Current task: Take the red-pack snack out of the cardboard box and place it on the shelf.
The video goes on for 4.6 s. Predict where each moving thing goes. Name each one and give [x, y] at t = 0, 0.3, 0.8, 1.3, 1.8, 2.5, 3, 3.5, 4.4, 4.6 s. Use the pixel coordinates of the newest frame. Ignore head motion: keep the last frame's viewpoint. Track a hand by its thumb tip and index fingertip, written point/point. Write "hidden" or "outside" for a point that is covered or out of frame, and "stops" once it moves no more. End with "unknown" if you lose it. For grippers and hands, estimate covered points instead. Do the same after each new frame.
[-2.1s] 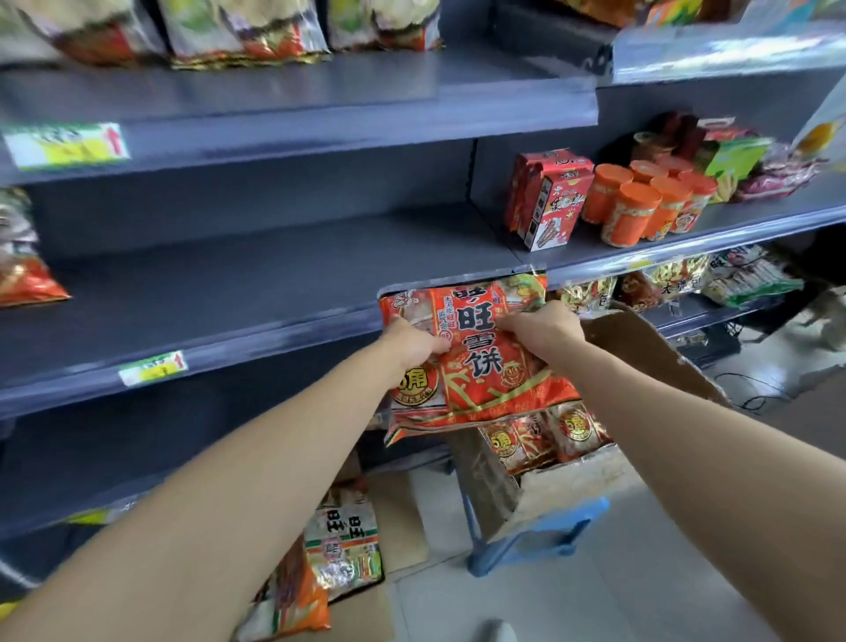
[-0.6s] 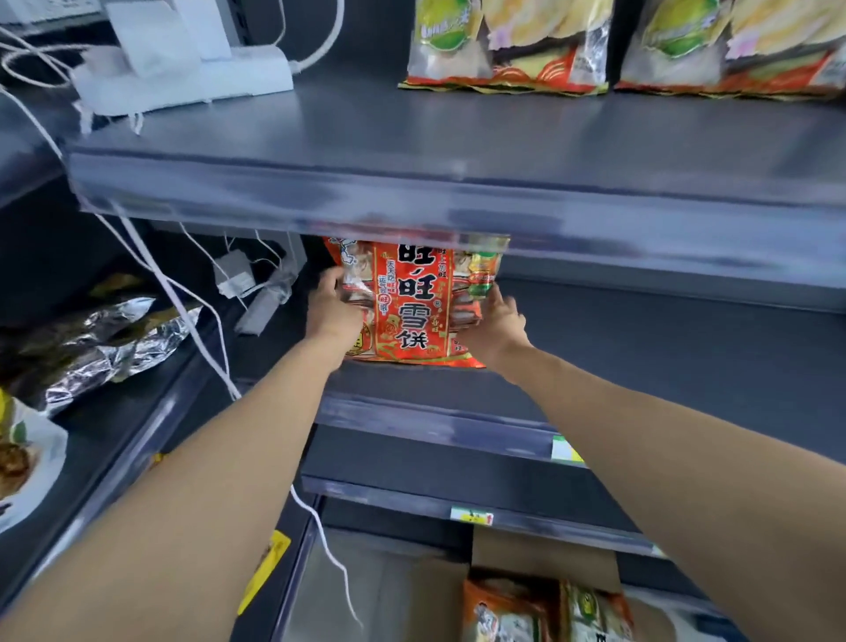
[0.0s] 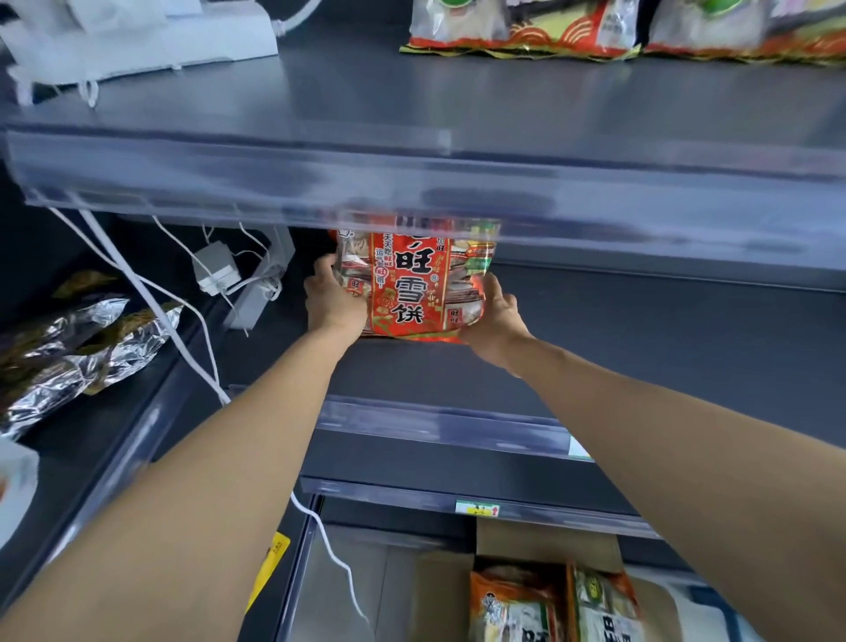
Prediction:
red rice cracker bag: [412, 271] [414, 273] [430, 277] stops
red rice cracker bag: outside outside outside outside outside outside outside outside [802, 436] [680, 382]
left hand: [354, 297]/[337, 256] [372, 321]/[366, 292] [795, 479]/[802, 449] outside outside outside outside outside unknown
right hand: [459, 328]/[480, 277] [494, 333]/[486, 319] outside outside outside outside outside outside outside outside

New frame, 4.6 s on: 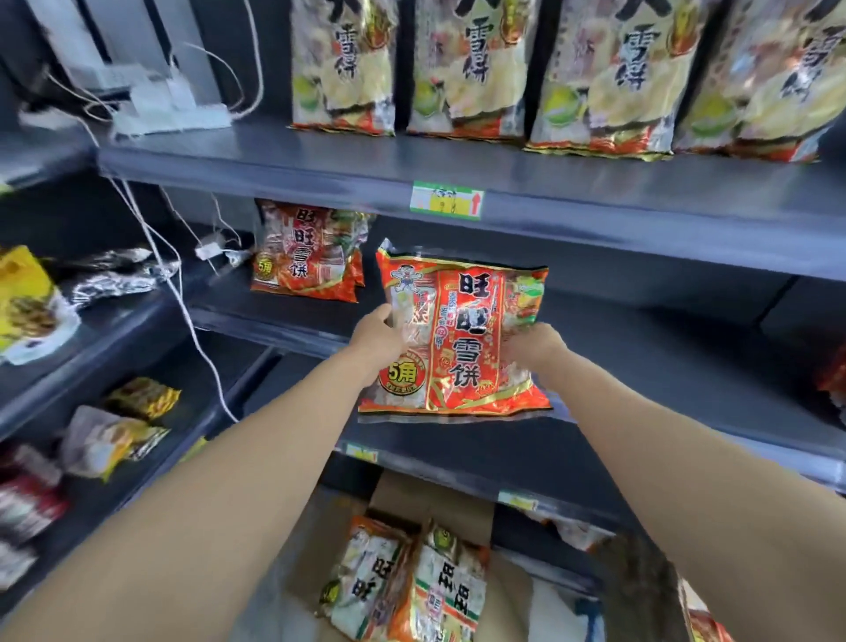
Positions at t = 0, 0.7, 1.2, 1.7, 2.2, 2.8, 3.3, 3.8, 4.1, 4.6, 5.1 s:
red rice cracker bag: [461, 336] [442, 287] [446, 261] [444, 243] [434, 260] stops
red rice cracker bag: [724, 623] [724, 623] [724, 623] [724, 623] [724, 623] [724, 623] [763, 641] outside outside outside [563, 414]
left hand: [399, 340]/[380, 301] [379, 274]/[382, 259] [381, 255]/[386, 233] [384, 263]/[374, 230] [436, 302]/[454, 297] [823, 578]/[839, 585] [735, 616]/[706, 598] [735, 612]/[720, 612] [781, 611]/[740, 590] [821, 550]/[779, 521] [499, 382]/[488, 354]
right hand: [500, 348]/[506, 344] [476, 290]/[481, 286] [451, 264]/[461, 256] [422, 272]/[454, 253] [494, 333]/[492, 313] outside outside [799, 634]/outside outside outside [625, 412]/[651, 409]

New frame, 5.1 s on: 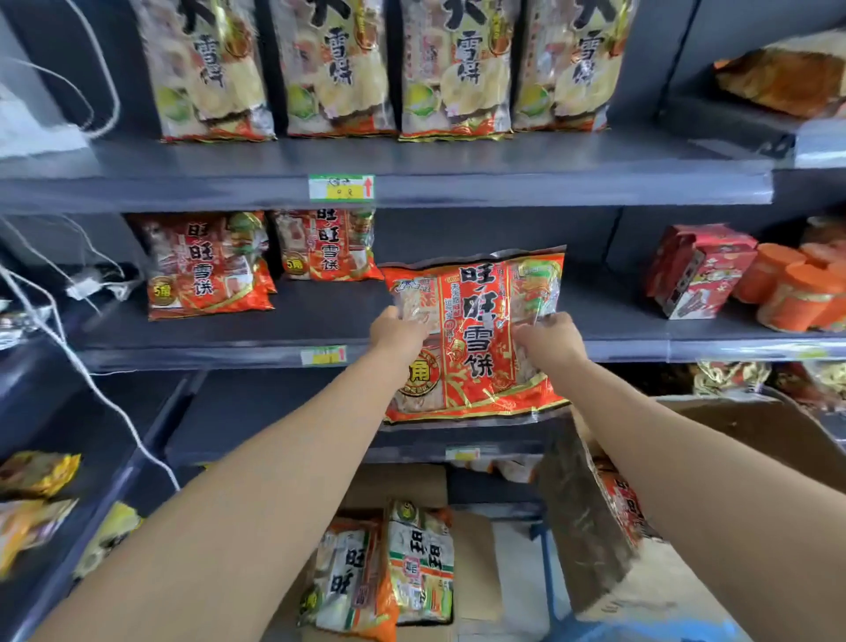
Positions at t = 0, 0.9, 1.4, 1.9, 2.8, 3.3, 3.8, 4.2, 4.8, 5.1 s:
red rice cracker bag: [473, 338] [355, 273] [357, 273] [354, 278] [315, 269] stops
red rice cracker bag: hidden hidden hidden hidden hidden [726, 498] [725, 524] [718, 532] [703, 476] [713, 438]
left hand: [421, 330]/[407, 313] [282, 271]/[277, 251] [285, 270]/[281, 249] [285, 275]/[270, 250] [491, 321]/[508, 323] [683, 442]/[688, 443] [680, 505]/[657, 501] [688, 523]/[640, 518] [676, 446]/[676, 441] [673, 407]/[669, 395]
right hand: [518, 328]/[536, 323] [373, 270]/[390, 248] [345, 267]/[375, 246] [333, 271]/[361, 254] [552, 344]/[552, 336] [735, 453]/[734, 456] [745, 506]/[755, 511] [734, 521]/[742, 528] [722, 512]/[727, 504] [740, 488]/[736, 475]

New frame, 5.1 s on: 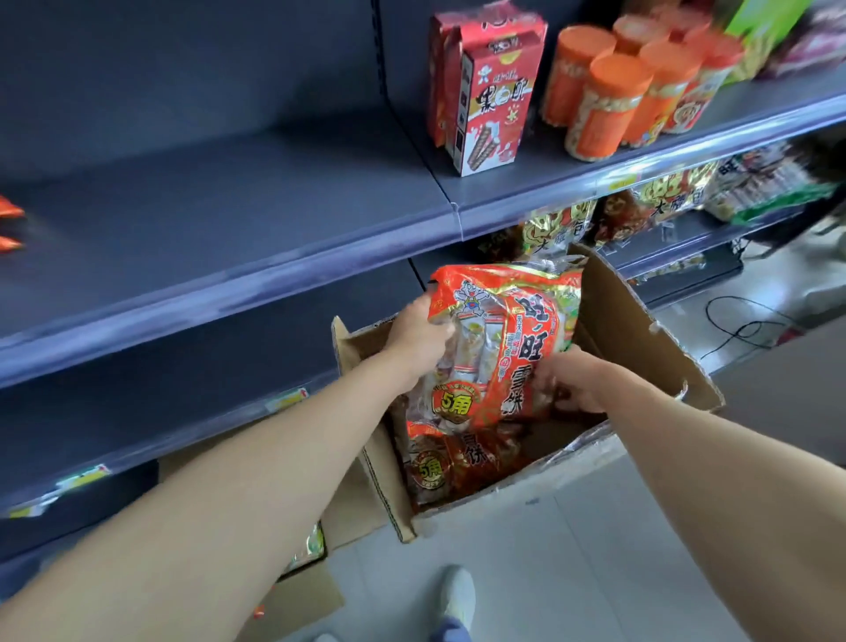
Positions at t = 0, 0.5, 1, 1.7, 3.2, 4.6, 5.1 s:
red rice cracker bag: [497, 348] [245, 285] [19, 180] [75, 144] [57, 111] stops
left hand: [451, 318]/[451, 299] [131, 268]/[138, 262] outside [1, 180]/outside [377, 389]/[398, 373] [489, 359]/[484, 361] [467, 352]/[465, 356]
right hand: [538, 387]/[540, 364] [356, 309]/[344, 297] [105, 207]/[126, 168] [126, 142]/[148, 117] [455, 363]/[458, 347] [538, 381]/[528, 373] [538, 386]/[525, 383]

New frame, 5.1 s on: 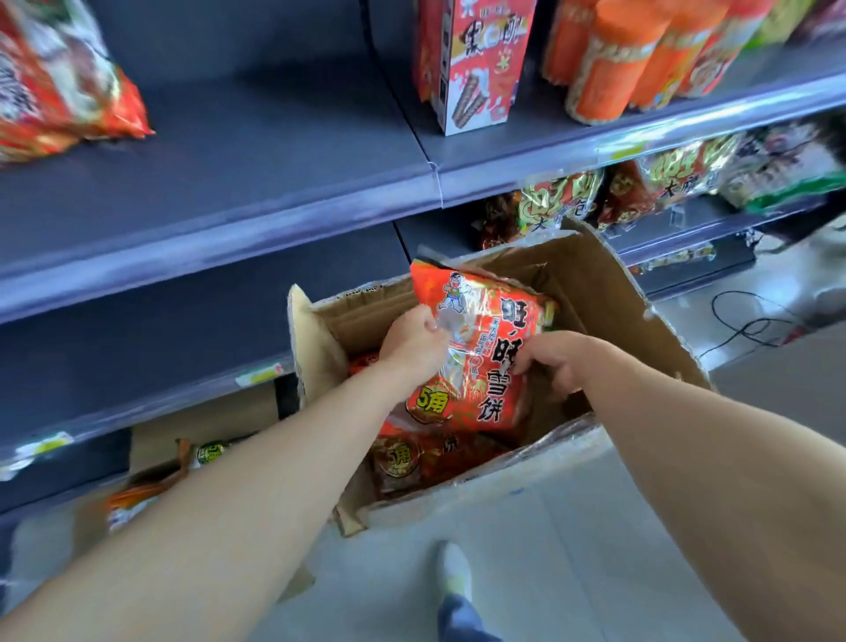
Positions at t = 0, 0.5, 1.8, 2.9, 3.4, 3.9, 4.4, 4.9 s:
red rice cracker bag: [473, 351] [161, 265] outside [29, 134] stops
red rice cracker bag: [430, 450] [430, 450] [430, 450] [430, 450] [430, 450] [427, 415] [435, 412] [462, 362]
left hand: [437, 330]/[431, 334] outside outside outside unknown
right hand: [515, 372]/[503, 368] [202, 302]/[255, 282] [10, 109]/[40, 59] outside/[21, 171] [407, 368]/[414, 355] [450, 381]/[455, 376] [455, 397]/[460, 399] [483, 357]/[488, 358]

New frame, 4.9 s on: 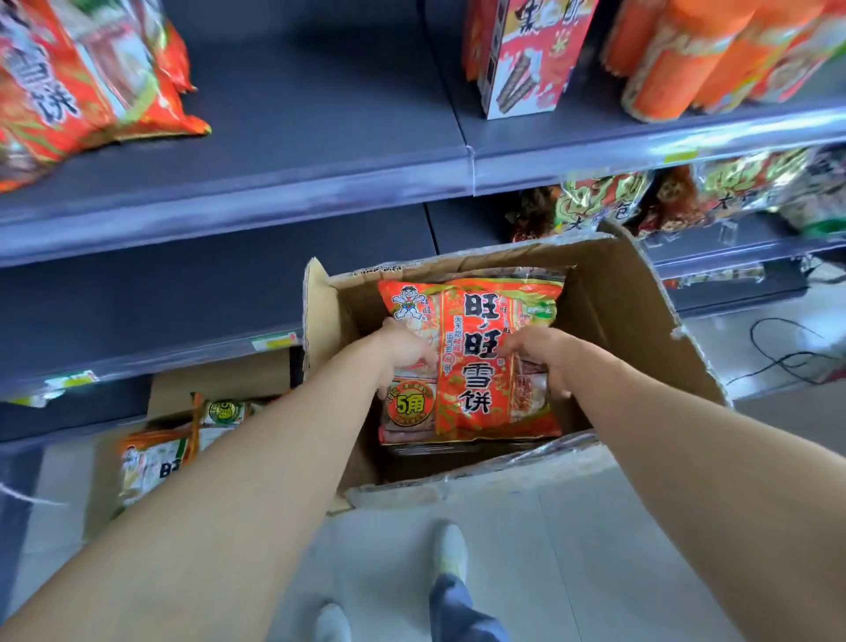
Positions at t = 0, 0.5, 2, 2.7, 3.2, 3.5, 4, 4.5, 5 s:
red rice cracker bag: [472, 357] [482, 242] outside outside stops
red rice cracker bag: [424, 330] [424, 330] [424, 330] [424, 330] [437, 379] [438, 381] [459, 375] [485, 320] [356, 91]
left hand: [448, 370]/[416, 334] [382, 267]/[384, 206] outside [325, 127]/[348, 118] [416, 356]/[405, 354] [406, 364]/[405, 375] [430, 367]/[430, 365] [449, 308]/[398, 279] [265, 73]/[235, 53]
right hand: [495, 355]/[500, 357] [521, 245]/[524, 235] outside [384, 144]/[373, 148] [473, 350]/[477, 353] [457, 376]/[477, 347] [480, 367]/[483, 366] [516, 320]/[550, 296] [389, 107]/[453, 54]

